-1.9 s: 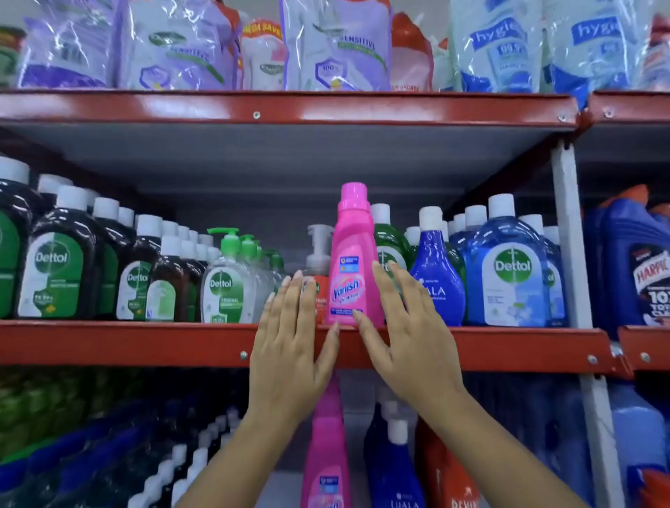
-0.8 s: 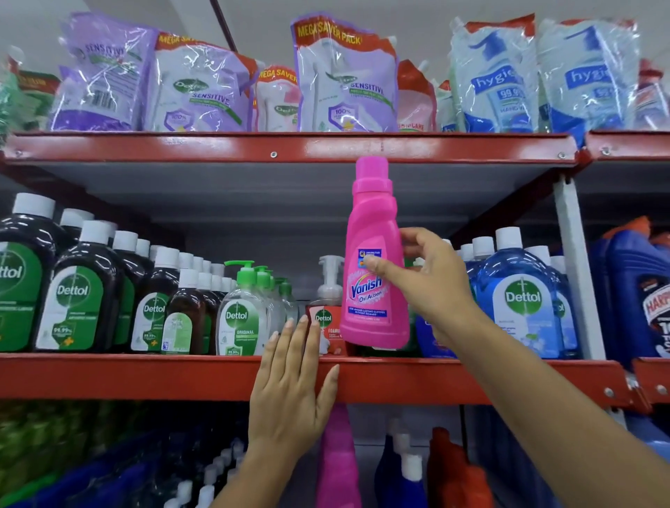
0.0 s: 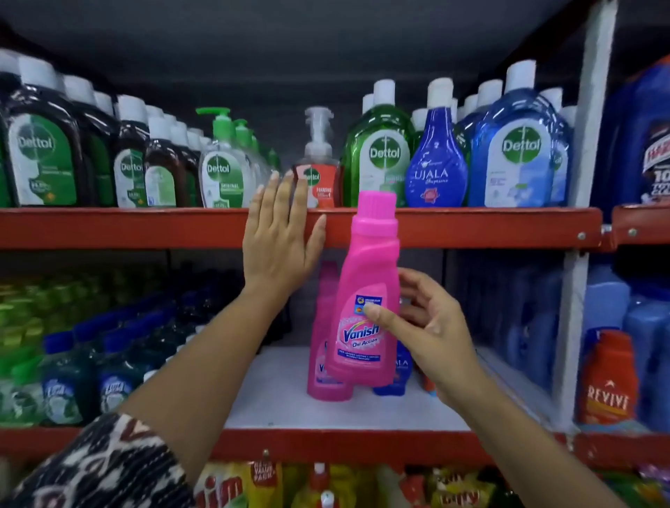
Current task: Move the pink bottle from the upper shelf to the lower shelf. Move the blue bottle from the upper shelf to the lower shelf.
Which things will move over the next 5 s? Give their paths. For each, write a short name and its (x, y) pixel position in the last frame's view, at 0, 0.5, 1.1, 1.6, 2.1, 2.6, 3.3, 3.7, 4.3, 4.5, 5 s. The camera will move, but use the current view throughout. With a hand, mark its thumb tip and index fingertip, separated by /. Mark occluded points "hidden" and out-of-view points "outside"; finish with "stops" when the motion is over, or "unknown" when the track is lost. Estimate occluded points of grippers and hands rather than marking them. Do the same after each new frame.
pink Vanish bottle: (366, 296) (347, 352) (341, 362) stops
dark blue Ujala bottle with white cap: (438, 152) (438, 152) (438, 152) (438, 152) (438, 152) (435, 153) (450, 164) (412, 317) (407, 369) stops
left hand: (319, 212)/(294, 178) (319, 212)/(298, 178) (317, 211)/(298, 177) (326, 216)/(303, 181) stops
right hand: (368, 313)/(381, 275) (346, 366)/(359, 335) (338, 374)/(350, 345) (382, 316)/(396, 274) (419, 167)/(439, 132) (424, 161)/(450, 133) (440, 175)/(467, 130) (411, 324)/(431, 289) (400, 375)/(416, 346) (401, 378)/(413, 347) (470, 411)/(485, 366)

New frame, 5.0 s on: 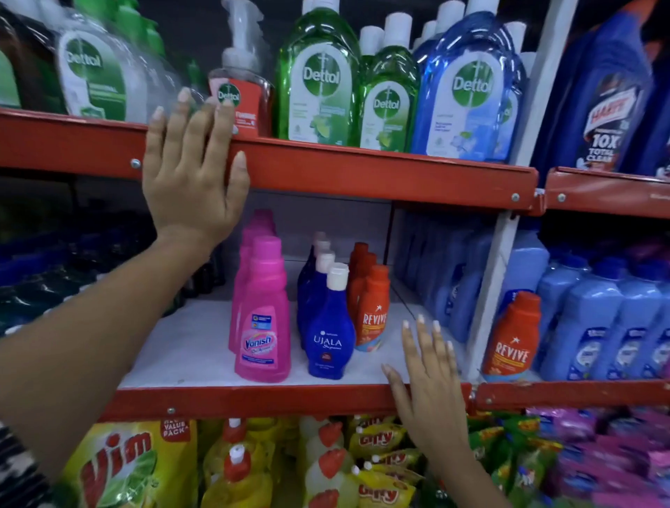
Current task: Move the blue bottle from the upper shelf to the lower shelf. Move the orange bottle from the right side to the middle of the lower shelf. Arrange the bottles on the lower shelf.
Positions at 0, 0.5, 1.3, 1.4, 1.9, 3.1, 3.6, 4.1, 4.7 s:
pink Vanish bottle: (264, 314) (264, 314) (264, 314) (264, 314) (264, 314) (266, 315) (255, 314) (250, 312) (247, 315)
orange Revive bottle: (514, 339) (519, 340) (479, 322) (450, 324) (390, 325) stops
left hand: (231, 147)/(216, 97) (229, 148)/(215, 96) (230, 146)/(215, 97) (231, 145)/(215, 96) (234, 146)/(217, 99) (258, 328)/(248, 301) (243, 329)/(232, 309) (240, 333)/(229, 306) (318, 334)/(312, 313)
right hand: (389, 365)/(409, 323) (514, 322)/(550, 305) (471, 313)/(498, 289) (443, 313)/(467, 285) (387, 303)/(402, 280) (268, 335)/(278, 317) (255, 335)/(271, 315) (258, 340)/(277, 316) (339, 334)/(343, 316)

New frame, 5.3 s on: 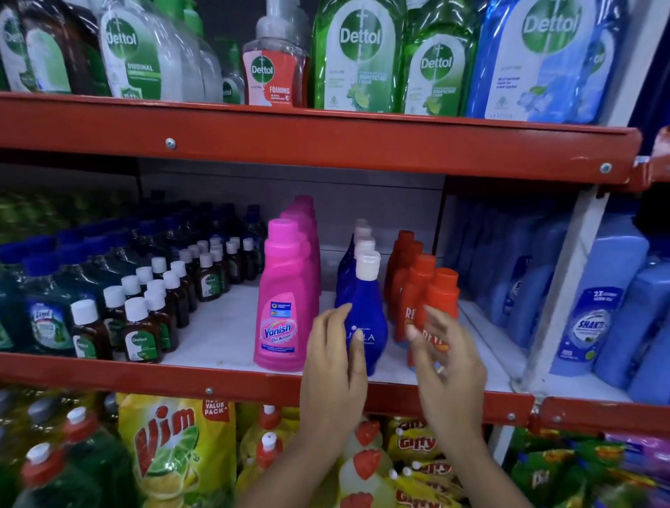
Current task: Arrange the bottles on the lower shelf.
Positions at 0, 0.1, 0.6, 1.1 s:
left hand: (356, 327)/(353, 304) (387, 336)/(387, 312) (427, 350)/(422, 308) (429, 354)/(432, 316)
right hand: (413, 330)/(423, 306) (449, 333)/(458, 314) (448, 326)/(450, 317) (444, 329)/(447, 318)

